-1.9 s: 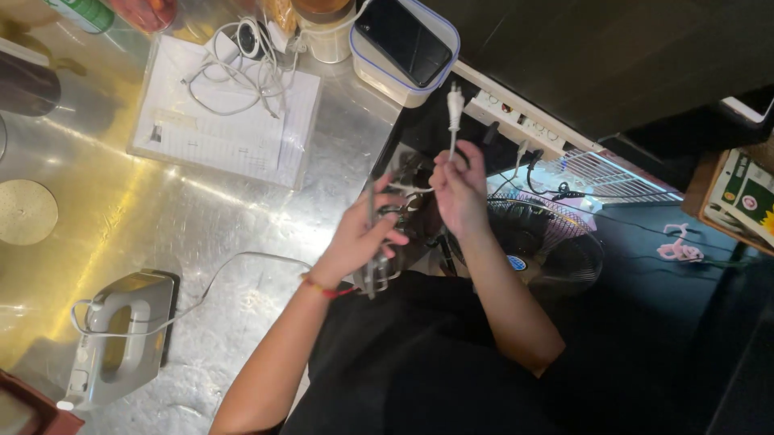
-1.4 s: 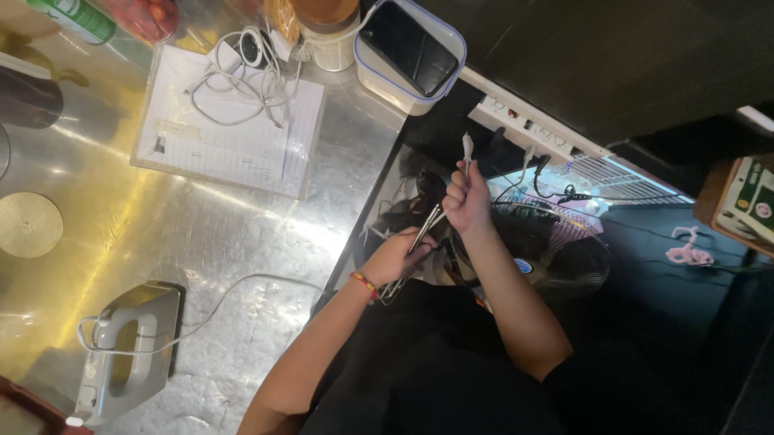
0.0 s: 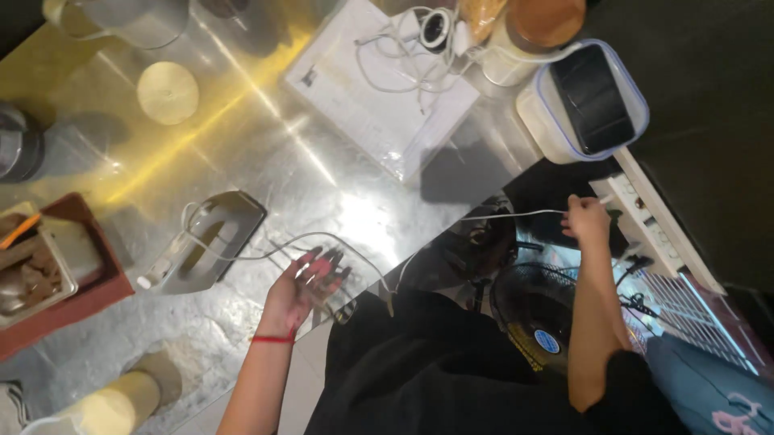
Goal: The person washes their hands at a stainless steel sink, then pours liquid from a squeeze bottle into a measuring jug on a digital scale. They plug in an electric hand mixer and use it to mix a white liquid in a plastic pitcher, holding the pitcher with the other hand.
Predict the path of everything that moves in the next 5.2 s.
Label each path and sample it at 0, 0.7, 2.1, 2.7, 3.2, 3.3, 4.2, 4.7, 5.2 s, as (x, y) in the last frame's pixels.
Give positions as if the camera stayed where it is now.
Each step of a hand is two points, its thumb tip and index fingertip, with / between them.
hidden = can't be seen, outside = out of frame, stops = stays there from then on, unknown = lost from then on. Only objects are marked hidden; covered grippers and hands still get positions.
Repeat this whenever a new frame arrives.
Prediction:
grey electric hand mixer: (208, 242) (208, 242) (189, 264) (283, 245) (298, 246) (300, 243) (330, 278) (362, 256) (351, 266)
white power plug with cord: (599, 203) (587, 215) stops
metal wire beater: (321, 278) (283, 356) outside outside outside outside (178, 376) (212, 297) (225, 398)
metal wire beater: hidden (326, 223) (130, 370) (130, 370) (130, 370) (130, 370) (130, 370) (140, 360) outside
left hand: (298, 259)/(313, 254) (262, 331)/(277, 331) outside outside outside outside (97, 378)/(109, 365) (149, 383)/(142, 366) outside
right hand: (569, 194)/(566, 203) (314, 225)/(323, 224) (147, 294)/(102, 277) (248, 296)/(242, 285) (265, 313)/(236, 280) (267, 314)/(241, 284) (316, 351)/(294, 307) (348, 323)/(323, 295) (301, 334)/(275, 279)

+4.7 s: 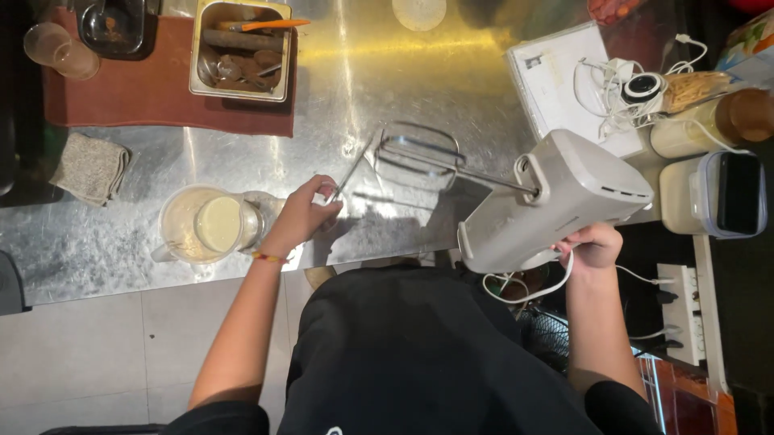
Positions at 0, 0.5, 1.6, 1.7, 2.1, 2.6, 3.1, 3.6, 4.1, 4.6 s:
grey electric hand mixer: (556, 203) (566, 201) (487, 215) (490, 234) (524, 239) (353, 203) (271, 225) (299, 236) (288, 230) (278, 224)
metal wire beater: (441, 164) (422, 247) (314, 274) (318, 284) (325, 285) (194, 237) hidden hidden hidden hidden
metal wire beater: (345, 181) (377, 224) (296, 244) (304, 258) (321, 249) (196, 211) hidden hidden hidden hidden
clear plastic pitcher: (206, 225) (206, 225) (206, 225) (206, 225) (206, 225) (206, 225) (226, 227) (230, 237) (136, 248) (136, 248)
left hand: (337, 205)/(334, 189) (340, 232)/(365, 221) (256, 202)/(287, 210) (275, 222)/(304, 233) (279, 209)/(311, 224) (111, 253)/(123, 246) (216, 254)/(244, 259) (212, 252)/(242, 260) (271, 335)/(260, 303) (277, 305)/(271, 289)
right hand: (580, 232)/(565, 203) (598, 207)/(583, 162) (498, 246)/(481, 202) (503, 261)/(488, 229) (536, 294)/(519, 261) (376, 236)/(362, 236) (220, 250)/(248, 229) (260, 236)/(271, 252) (237, 236)/(258, 261) (230, 229)/(248, 252)

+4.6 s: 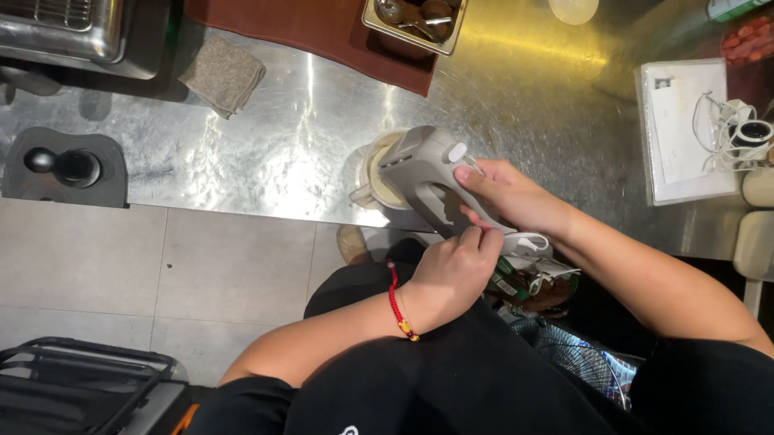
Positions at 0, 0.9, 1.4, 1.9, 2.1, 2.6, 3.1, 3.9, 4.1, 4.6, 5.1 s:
grey electric hand mixer: (435, 179) (430, 183) (434, 182) (440, 190) (444, 189) (444, 189) (441, 190) (441, 209) (440, 209) (443, 206) (440, 202)
clear plastic pitcher: (389, 170) (389, 170) (367, 163) (378, 169) (378, 168) (375, 170) (378, 174) (385, 173) (387, 173) (388, 169) (387, 166)
left hand: (485, 256)/(486, 240) (449, 289)/(439, 287) (343, 179)/(352, 174) (343, 186)/(368, 194) (342, 186)/(368, 199) (341, 185)/(368, 195) (344, 188)/(366, 193) (343, 186)/(364, 196) (343, 187)/(365, 197) (343, 184)/(365, 201) (339, 180)/(361, 204)
right hand: (459, 171)/(459, 198) (459, 176)/(459, 200) (466, 178)/(466, 203) (476, 190)/(475, 217) (482, 188)/(480, 216) (478, 183)/(482, 213) (475, 184)/(478, 211) (477, 215)/(477, 239) (477, 217)/(476, 240) stops

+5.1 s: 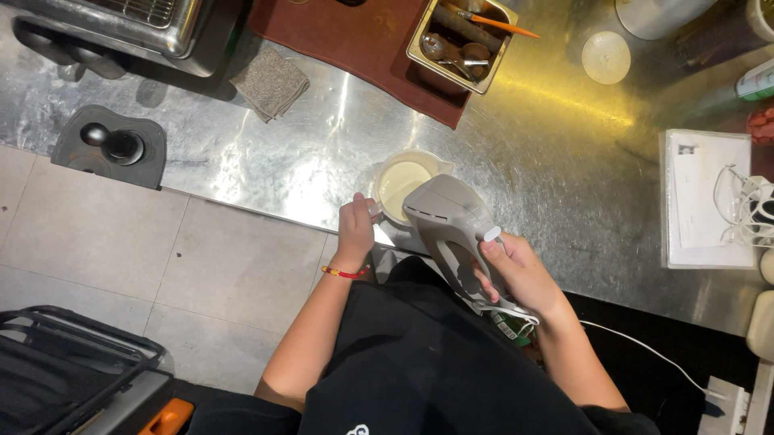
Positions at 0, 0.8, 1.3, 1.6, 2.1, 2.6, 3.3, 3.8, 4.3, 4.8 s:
left hand: (358, 193)/(375, 219) (358, 193)/(374, 220) (357, 192)/(378, 214) (363, 199)/(373, 204) (360, 192)/(378, 212) (360, 190)/(380, 203) (361, 189)/(379, 207) (361, 190)/(379, 212) (360, 191)/(380, 210) (363, 189)/(377, 216)
right hand: (486, 242)/(479, 264) (485, 240)/(475, 261) (485, 237)/(477, 260) (485, 237)/(475, 260) (486, 238)/(475, 259) (487, 235)/(475, 256) (489, 234)/(479, 257) (502, 243)/(488, 264) (500, 249)/(487, 270) (504, 251)/(493, 272)

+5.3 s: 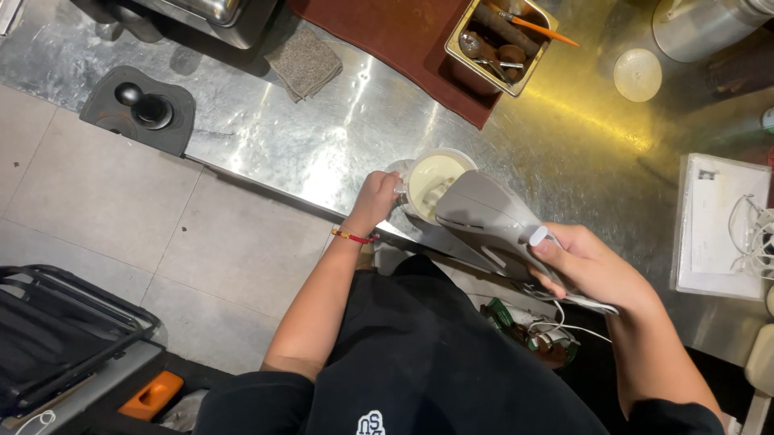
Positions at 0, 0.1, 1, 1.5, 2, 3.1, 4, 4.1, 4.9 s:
grey electric hand mixer: (493, 221) (482, 217) (482, 221) (511, 229) (514, 234) (525, 236) (520, 247) (508, 242) (506, 247)
clear plastic pitcher: (438, 185) (437, 183) (438, 184) (452, 190) (458, 190) (462, 189) stops
left hand: (396, 172)/(398, 196) (395, 172)/(399, 195) (388, 175)/(397, 197) (414, 211)/(416, 203) (417, 195)/(427, 213) (421, 191)/(428, 212) (426, 203)/(425, 204) (426, 203)/(425, 200) (427, 196)/(425, 205)
right hand: (532, 241)/(529, 264) (521, 232)/(516, 254) (524, 239)/(516, 265) (551, 241)/(530, 267) (551, 243)/(531, 269) (561, 249)/(537, 271) (559, 268)/(536, 288) (547, 261)/(528, 281) (544, 274)/(517, 288)

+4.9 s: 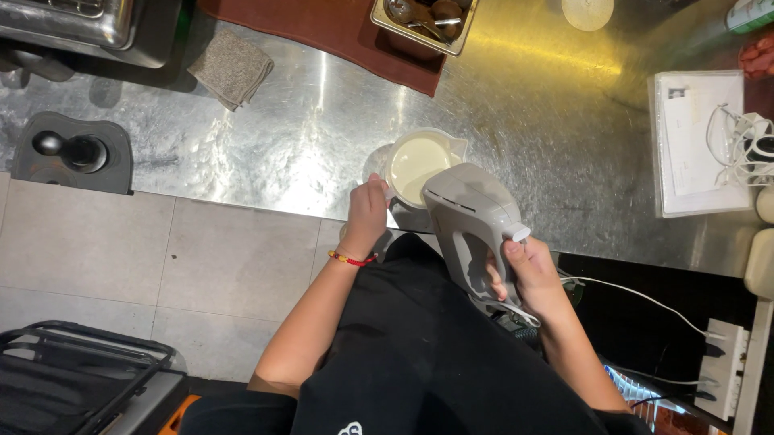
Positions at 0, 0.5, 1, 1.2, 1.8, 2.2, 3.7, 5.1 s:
left hand: (386, 184)/(388, 192) (376, 173)/(386, 203) stops
right hand: (512, 243)/(491, 260) (503, 247)/(485, 259) (499, 247)/(481, 256) (498, 245)/(482, 260) (497, 245)/(478, 258) (498, 245)/(479, 259) (497, 243)/(480, 256) (501, 242)/(481, 247)

